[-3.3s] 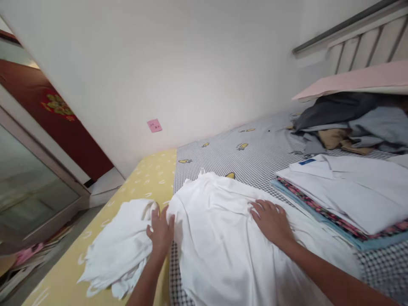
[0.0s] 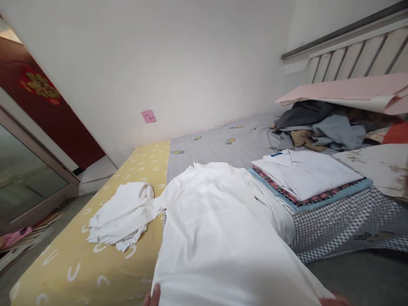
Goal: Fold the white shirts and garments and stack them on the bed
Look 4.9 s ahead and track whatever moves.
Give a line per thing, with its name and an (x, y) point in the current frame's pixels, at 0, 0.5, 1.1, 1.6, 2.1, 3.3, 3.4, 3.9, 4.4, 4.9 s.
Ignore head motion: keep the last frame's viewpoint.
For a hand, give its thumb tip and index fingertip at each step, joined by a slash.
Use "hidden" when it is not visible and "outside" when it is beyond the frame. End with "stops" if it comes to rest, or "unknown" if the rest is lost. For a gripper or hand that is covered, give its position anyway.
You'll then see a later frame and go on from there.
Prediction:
white long-sleeved shirt: (217, 227) (215, 235) (216, 216) (215, 213) (214, 211) (215, 210) (216, 215) (219, 230) (220, 236) (221, 233)

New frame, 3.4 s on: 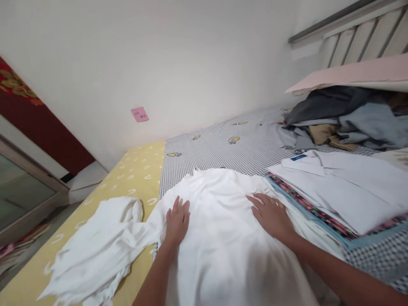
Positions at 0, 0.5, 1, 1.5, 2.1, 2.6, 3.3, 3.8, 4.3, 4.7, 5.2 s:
white long-sleeved shirt: (223, 238) (228, 268) (231, 284) (230, 270) (222, 260) (228, 266) (235, 252) (233, 265) (236, 268) (247, 299) (249, 300)
left hand: (185, 211)/(187, 203) outside outside outside (79, 282)/(69, 288) (107, 178)/(102, 185) outside/(248, 303) outside unknown
right hand: (255, 205)/(247, 197) (254, 209)/(247, 200) (245, 234)/(238, 219) (245, 238)/(237, 221) (244, 235)/(236, 219) (244, 232)/(235, 218) (244, 232)/(233, 217) (244, 234)/(235, 218) (238, 241)/(230, 224) outside outside

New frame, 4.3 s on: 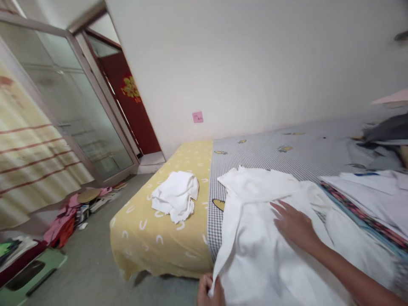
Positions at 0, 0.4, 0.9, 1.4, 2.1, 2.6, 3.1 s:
white long-sleeved shirt: (271, 238) (280, 243) (283, 238) (277, 235) (278, 239) (280, 240) (275, 236)
right hand: (277, 220)/(271, 208) (275, 265)/(256, 264) (263, 260)/(255, 261) (265, 261)/(254, 262) (266, 282)/(265, 268) (261, 296)/(258, 270) (263, 300)/(254, 281)

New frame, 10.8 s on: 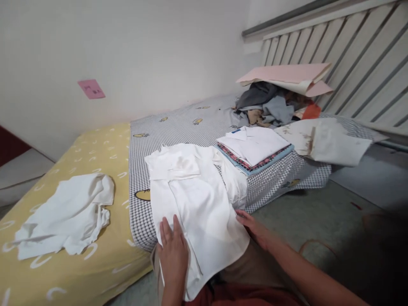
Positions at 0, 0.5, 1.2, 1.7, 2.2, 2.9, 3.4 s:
white long-sleeved shirt: (194, 208) (195, 208) (199, 196) (197, 197) (196, 195) (197, 200) (194, 200)
left hand: (178, 235)/(174, 218) (178, 233)/(174, 219) (204, 225)/(207, 217) (238, 250)/(244, 231) (185, 268)/(190, 246) (168, 258)/(173, 251) (201, 245)/(202, 232)
right hand: (235, 215)/(232, 214) (243, 225)/(239, 228) (243, 222)/(243, 228) (245, 222)/(243, 224) (230, 226)/(229, 218) (237, 215)/(232, 217) (236, 215)/(233, 217)

